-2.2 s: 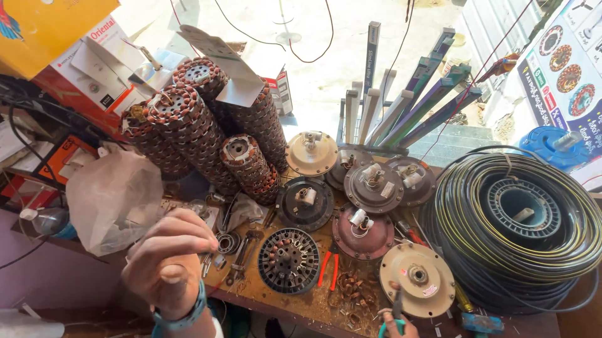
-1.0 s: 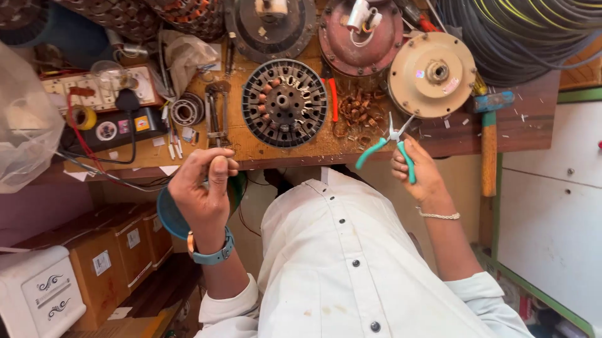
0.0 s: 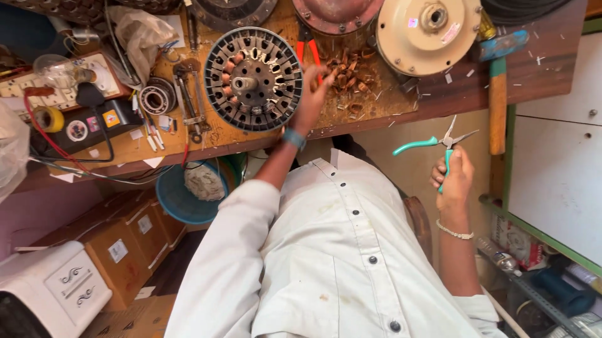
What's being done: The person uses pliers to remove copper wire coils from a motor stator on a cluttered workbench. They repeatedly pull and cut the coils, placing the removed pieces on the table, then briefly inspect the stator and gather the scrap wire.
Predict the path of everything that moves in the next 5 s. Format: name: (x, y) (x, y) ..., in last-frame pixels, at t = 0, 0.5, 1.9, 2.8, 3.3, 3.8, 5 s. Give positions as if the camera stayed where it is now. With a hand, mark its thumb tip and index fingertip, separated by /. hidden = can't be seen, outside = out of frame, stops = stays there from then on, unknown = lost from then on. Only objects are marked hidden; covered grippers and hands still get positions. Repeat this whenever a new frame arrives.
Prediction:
teal-handled needle-nose pliers: (446, 144) (452, 154) (467, 149) (477, 139) (440, 116) (412, 129) hidden
pile of copper wire scraps: (350, 73) (359, 71) (343, 76) (340, 82) stops
left hand: (330, 79)/(326, 72) (344, 72)/(334, 59) (344, 118)/(355, 108) (377, 122)/(374, 114) (242, 140)/(251, 142) (105, 175)/(140, 166) (161, 165)/(173, 159)
right hand: (454, 151)/(443, 146) (461, 162)/(449, 153) (476, 159)/(466, 148) (486, 153)/(475, 148) (450, 127)/(441, 116) (434, 138)/(425, 128) (519, 139)/(506, 125)

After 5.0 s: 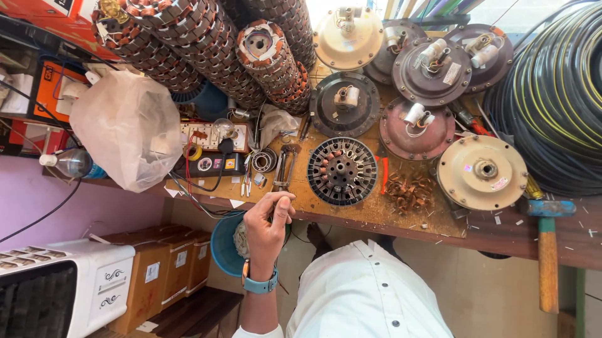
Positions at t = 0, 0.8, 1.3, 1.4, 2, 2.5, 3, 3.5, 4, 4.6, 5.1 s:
teal-handled needle-nose pliers: hidden (393, 213) (372, 214) (373, 210) (390, 210) (380, 209) (378, 206) (382, 214) (389, 213) (440, 208) (450, 225)
round slotted motor stator: (341, 171) (341, 171) (350, 165) (351, 161) (351, 169) stops
left hand: (287, 196)/(293, 196) (330, 195)/(332, 203) (325, 143)/(326, 132) (324, 144)/(324, 133) (327, 156)/(329, 148) (325, 151)/(327, 148) (327, 151)/(334, 144) stops
right hand: (576, 279)/(563, 264) (418, 217)/(408, 207) (376, 224)/(377, 207) (377, 223)/(379, 206) (393, 219)/(393, 200) (382, 220)/(382, 203) (378, 217)/(379, 200) (377, 222)/(385, 214) (384, 207)/(384, 197) (435, 209)/(447, 200) (455, 226)/(455, 221)

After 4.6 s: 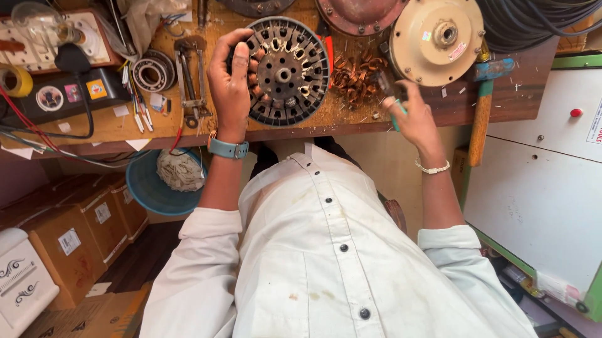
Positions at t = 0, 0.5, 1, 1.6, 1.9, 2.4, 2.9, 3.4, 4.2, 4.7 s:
teal-handled needle-nose pliers: (392, 100) (403, 118) (408, 118) (357, 127) (333, 124) (330, 128) (329, 115) (324, 121) (394, 117) (396, 125)
left hand: (242, 47)/(250, 34) (236, 46)/(248, 34) (232, 48)/(234, 31) (233, 40)/(241, 36) (248, 33)/(253, 32) (250, 34)/(254, 30) (253, 32)/(257, 28) (247, 36)/(251, 31) (248, 32)/(254, 29) (249, 31)/(256, 25)
right hand: (388, 104)/(400, 89) (409, 121)/(407, 113) (420, 120)/(412, 110) (363, 142)/(369, 114) (334, 137)/(338, 112) (324, 136)/(323, 107) (326, 129)/(332, 103) (320, 118)/(325, 115) (398, 121)/(399, 114) (395, 138)/(395, 135)

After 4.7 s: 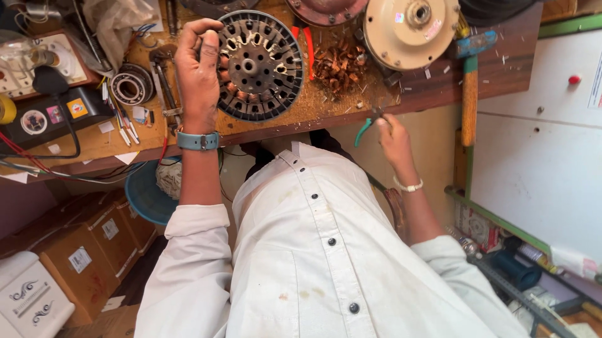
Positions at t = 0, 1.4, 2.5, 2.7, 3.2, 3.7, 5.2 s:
teal-handled needle-nose pliers: (376, 115) (332, 123) (362, 94) (364, 91) (341, 88) (334, 102) (305, 113)
round slotted motor stator: (255, 66) (249, 70) (249, 82) (249, 82) (249, 82) (249, 82) (259, 77)
left hand: (213, 39)/(220, 33) (204, 57)/(184, 37) (196, 97)/(208, 93) (185, 91)/(198, 87) (184, 103)/(198, 97) (172, 104)/(178, 97) (217, 45)/(229, 37)
right hand: (377, 127)/(377, 124) (343, 132)/(340, 118) (364, 111)/(371, 86) (361, 106)/(372, 80) (353, 100)/(349, 81) (348, 111)/(342, 93) (308, 121)/(308, 100)

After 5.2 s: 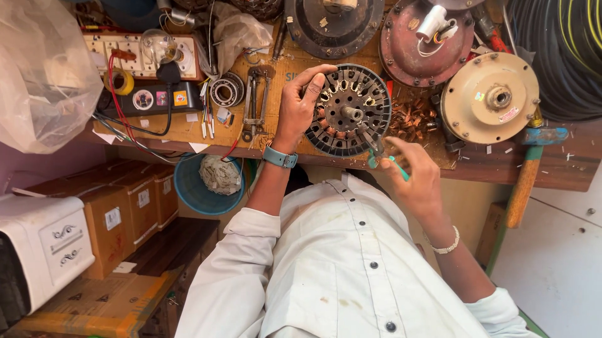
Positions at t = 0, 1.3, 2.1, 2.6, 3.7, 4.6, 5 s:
teal-handled needle-nose pliers: (379, 153) (445, 151) (414, 160) (387, 157) (387, 160) (377, 151) (419, 157)
left hand: (323, 75)/(333, 69) (323, 70)/(330, 65) (310, 79)/(313, 74) (314, 75)/(319, 68) (316, 74)/(328, 64) stops
right hand: (381, 162)/(386, 142) (434, 151)/(437, 155) (417, 174)/(427, 149) (387, 168)/(388, 142) (381, 165)/(382, 139) (370, 149)/(375, 140) (406, 162)/(412, 160)

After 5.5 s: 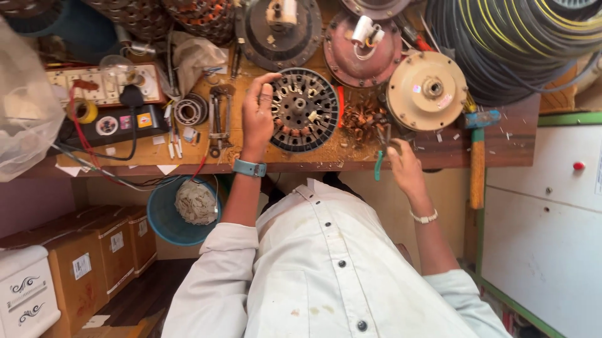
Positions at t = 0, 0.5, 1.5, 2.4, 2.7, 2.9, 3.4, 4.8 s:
teal-handled needle-nose pliers: (385, 147) (390, 137) (343, 148) (339, 151) (346, 150) (390, 156) (400, 144) (340, 145)
small copper coil: hidden hidden (315, 125) (325, 135) (335, 140) (393, 132) hidden hidden
left hand: (269, 84)/(278, 75) (260, 100)/(249, 88) (277, 87)/(283, 78) (271, 89)/(279, 81) (268, 88)/(275, 81) (268, 86)/(275, 80) (258, 101)/(257, 91) (272, 85)/(278, 79)
right hand: (389, 148)/(395, 140) (393, 146)/(395, 133) (344, 155)/(337, 131) (333, 149)/(335, 138) (341, 148)/(344, 140) (376, 155)/(381, 155) (400, 147)/(407, 134) (350, 158)/(346, 137)

